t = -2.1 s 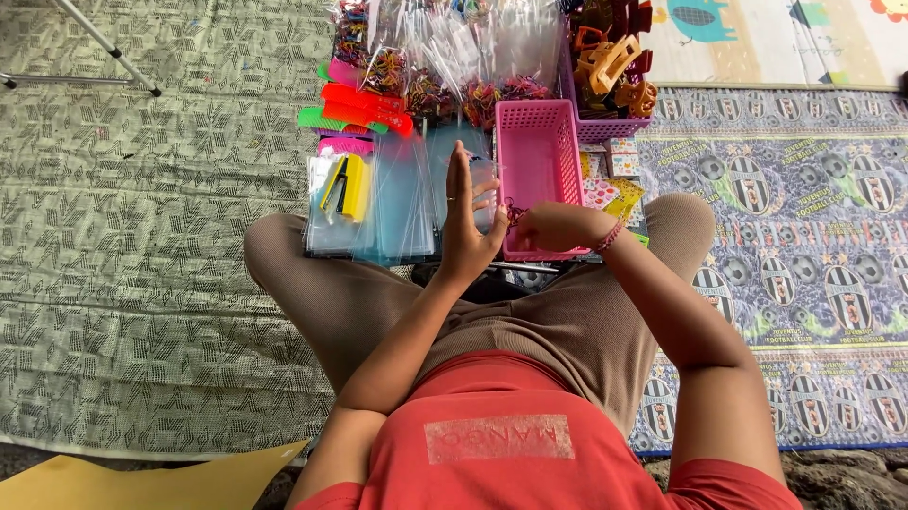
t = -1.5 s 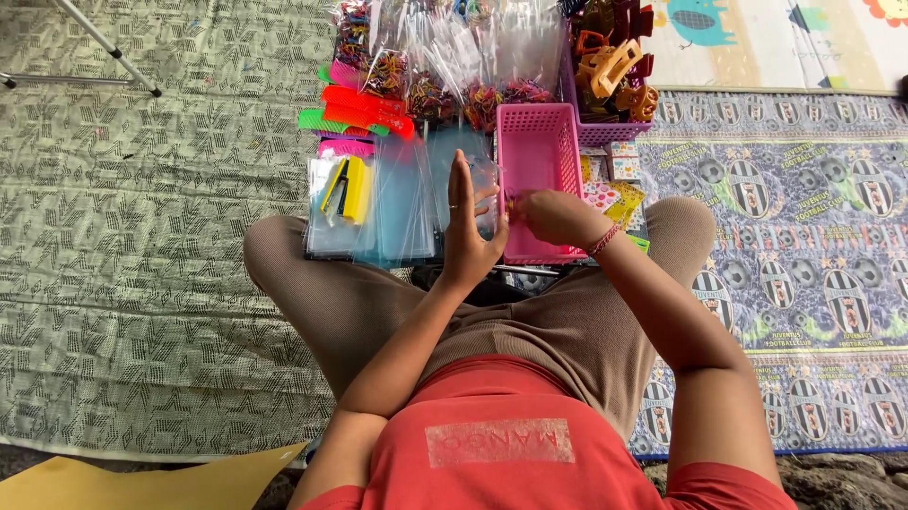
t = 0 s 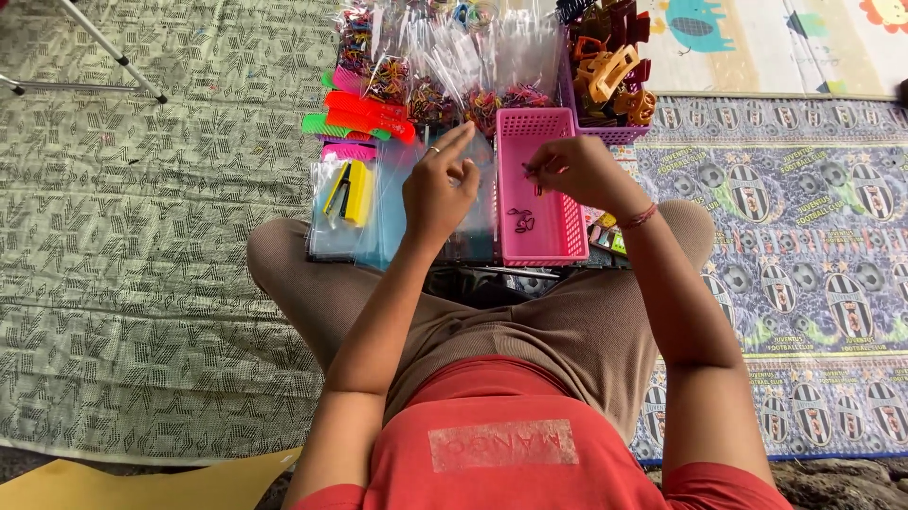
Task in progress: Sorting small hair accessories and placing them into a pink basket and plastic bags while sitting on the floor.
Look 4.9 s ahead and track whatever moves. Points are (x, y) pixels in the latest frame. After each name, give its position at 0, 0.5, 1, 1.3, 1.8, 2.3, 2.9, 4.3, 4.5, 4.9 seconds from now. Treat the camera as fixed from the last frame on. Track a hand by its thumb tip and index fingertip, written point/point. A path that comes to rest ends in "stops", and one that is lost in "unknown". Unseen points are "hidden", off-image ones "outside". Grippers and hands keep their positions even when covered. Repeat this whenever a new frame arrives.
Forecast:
clear plastic bag for rubber bands: (474, 177) (482, 192) (482, 191) (475, 191) (466, 188) (469, 192) (480, 197) (465, 195) (468, 194) (475, 197)
bunch of colorful rubber bands: (533, 170) (498, 144) hidden hidden hidden hidden hidden hidden hidden hidden
pinch of dark rubber bands: (522, 220) (522, 220) (522, 220) (522, 220) (514, 218) (523, 205) (481, 165) hidden hidden hidden
few dark rubber bands: hidden hidden hidden hidden hidden (513, 225) (513, 225) (510, 215) (513, 215) (537, 172)
left hand: (463, 164)/(473, 129) (491, 166)/(497, 135) (496, 163)/(491, 127) (471, 164)/(469, 127) (464, 169)/(457, 130) (463, 175)/(458, 137) (475, 182)/(473, 142) (459, 179)/(456, 143) (458, 181)/(456, 144) (465, 185)/(465, 147)
right hand: (535, 181)/(528, 171) (507, 149)/(498, 145) (506, 139)/(494, 136) (529, 157)/(522, 156) (524, 219)/(524, 214) (527, 211)/(525, 207) (491, 167)/(488, 164) (509, 221)/(515, 219) (515, 219)/(522, 217) (530, 176)/(536, 172)

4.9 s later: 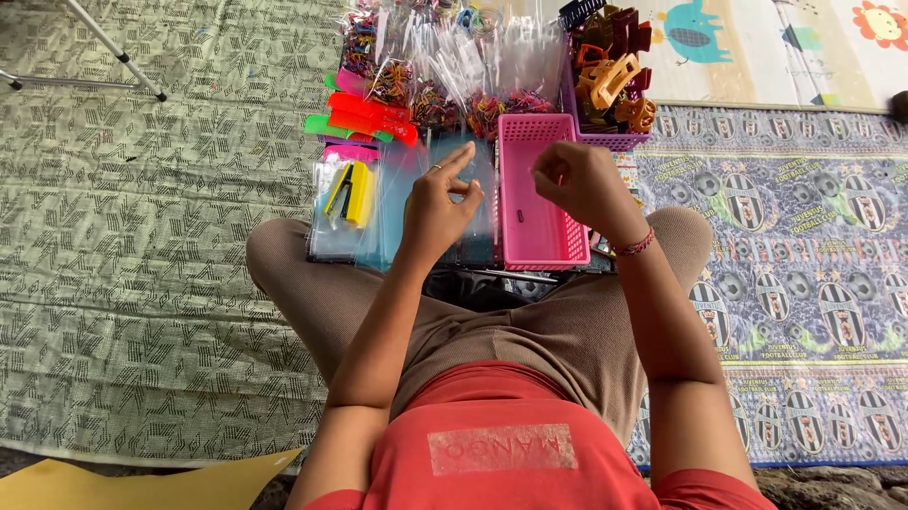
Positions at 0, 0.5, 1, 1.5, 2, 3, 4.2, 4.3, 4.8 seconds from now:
clear plastic bag for rubber bands: (478, 198) (479, 198) (469, 171) (476, 175) (536, 65) (540, 11) (571, 44) (565, 42) (533, 41)
few dark rubber bands: (541, 174) (484, 166) hidden hidden hidden hidden hidden hidden hidden
left hand: (468, 186)/(469, 148) (475, 187)/(476, 149) (456, 163)/(411, 99) (474, 205)/(474, 197) (487, 237)/(487, 218) (509, 277)/(496, 227) (504, 282)/(495, 237) stops
right hand: (533, 178)/(539, 174) (492, 170)/(492, 170) (499, 146)/(492, 144) (494, 170)/(486, 155) (565, 65)/(558, 60) outside (606, 19)/(590, 34) (599, 20)/(582, 31) (556, 40)/(557, 34)

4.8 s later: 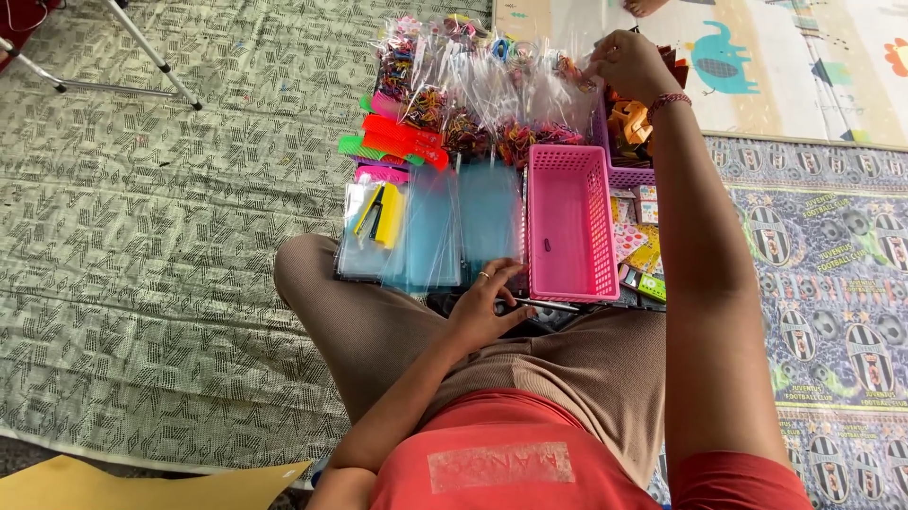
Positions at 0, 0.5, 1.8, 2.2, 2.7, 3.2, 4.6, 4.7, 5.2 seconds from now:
clear plastic bag for rubber bands: (572, 68) (569, 71) (557, 99) (557, 99) (557, 99) (557, 99) (557, 99) hidden hidden
small dark hair tie: (546, 245) (546, 245) (541, 236) (555, 148) (576, 19) (573, 34) hidden hidden hidden
left hand: (533, 314)/(523, 266) (532, 313)/(521, 266) (526, 300)/(525, 285) (508, 299)/(508, 276) (498, 295)/(497, 273) (495, 295)/(496, 274) (484, 283)/(495, 302) (498, 301)/(500, 317) (496, 314)/(492, 325)
right hand: (594, 67)/(595, 61) (604, 61)/(597, 52) (540, 243)/(549, 235) (589, 130)/(578, 135) (579, 7)/(579, 4) (572, 20)/(578, 18) (619, 193)/(600, 203) (559, 114)/(545, 121) (533, 47)/(533, 55)

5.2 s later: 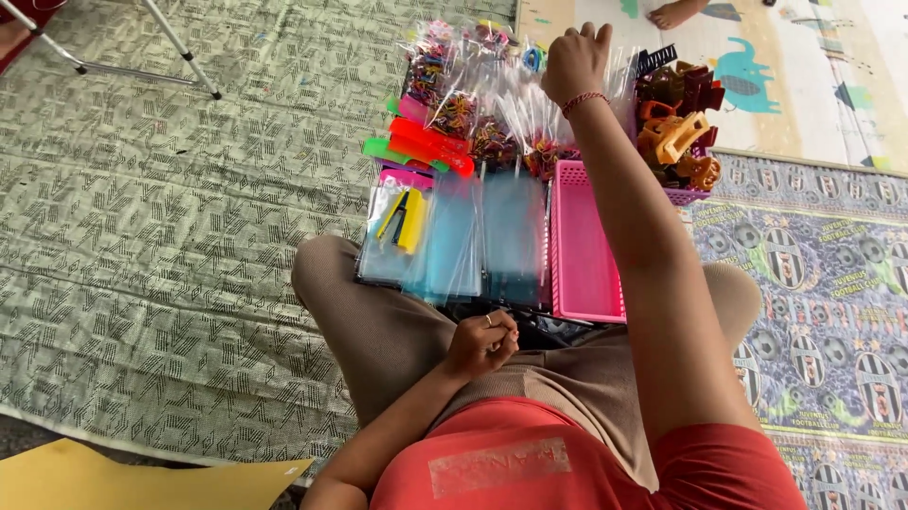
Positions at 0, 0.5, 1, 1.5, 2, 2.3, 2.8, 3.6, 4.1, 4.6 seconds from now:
pink plastic basket: (587, 241) (587, 241) (587, 241) (587, 241) (587, 241) (596, 236) (598, 237) (603, 238) stops
small clear plastic jar: hidden hidden (557, 56) (623, 244) (630, 258) (627, 251) (606, 263) (684, 200) (687, 206) (669, 213)
batch of tiny colorful hair clips: hidden hidden (560, 69) (642, 279) (641, 278) (642, 266) (593, 257) (621, 274) stops
left hand: (517, 334)/(511, 345) (515, 333)/(511, 344) (518, 332)/(507, 352) (564, 281)/(558, 247) (606, 307)/(593, 243) (581, 320)/(575, 257) (574, 317)/(572, 267) (576, 316)/(570, 270) (571, 314)/(569, 276) (506, 257)/(501, 237)
right hand: (564, 63)/(564, 71) (573, 35)/(574, 44) (610, 29)/(609, 31) (637, 218)/(637, 219) (607, 266)/(621, 220) (607, 273)/(626, 228) (634, 257)/(623, 243) (673, 227)/(693, 183) (645, 216)/(688, 186) (652, 237)/(729, 200)

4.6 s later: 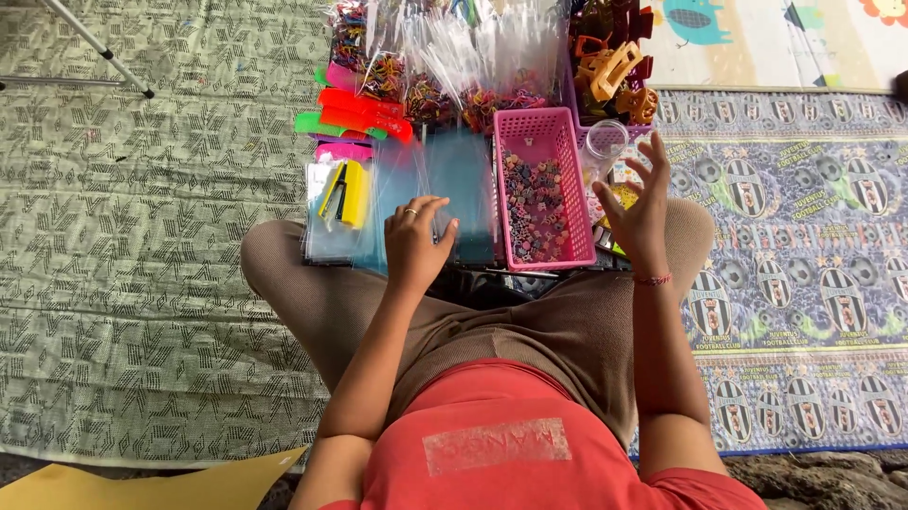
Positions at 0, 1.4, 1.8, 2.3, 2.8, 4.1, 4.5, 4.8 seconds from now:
empty clear plastic bag: hidden (470, 253) (477, 248) (468, 247) (395, 226) (432, 239) (438, 240) (441, 242)
left hand: (456, 222)/(447, 203) (390, 233)/(442, 215) (426, 241)/(405, 233) (415, 249)/(422, 237) (354, 254)/(363, 212) (403, 245)/(427, 216) (412, 245)/(433, 218) (413, 245)/(434, 217)
right hand: (593, 183)/(659, 135) (520, 233)/(526, 213) (532, 228)/(535, 215) (526, 228)/(527, 220) (504, 216)/(501, 168) (538, 164)/(516, 164) (523, 169)/(512, 166) (519, 156)/(509, 156)

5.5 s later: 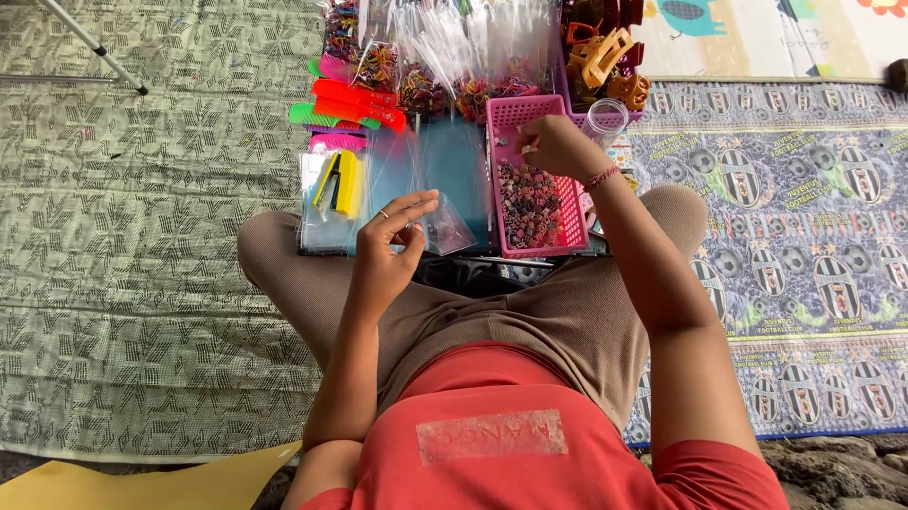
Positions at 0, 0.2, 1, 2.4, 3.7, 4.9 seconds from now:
empty clear plastic bag: (443, 227) (446, 228) (441, 227) (444, 217) (457, 224) (469, 208)
left hand: (416, 228)/(441, 201) (420, 230)/(446, 204) (416, 231)/(439, 203) (416, 230)/(432, 195) (427, 235)/(447, 202) (452, 220)/(475, 191)
right hand: (525, 160)/(516, 154) (511, 147)/(506, 143) (500, 155)/(502, 140) (512, 194)/(509, 175) (525, 200)/(513, 181) (562, 151)/(548, 139)

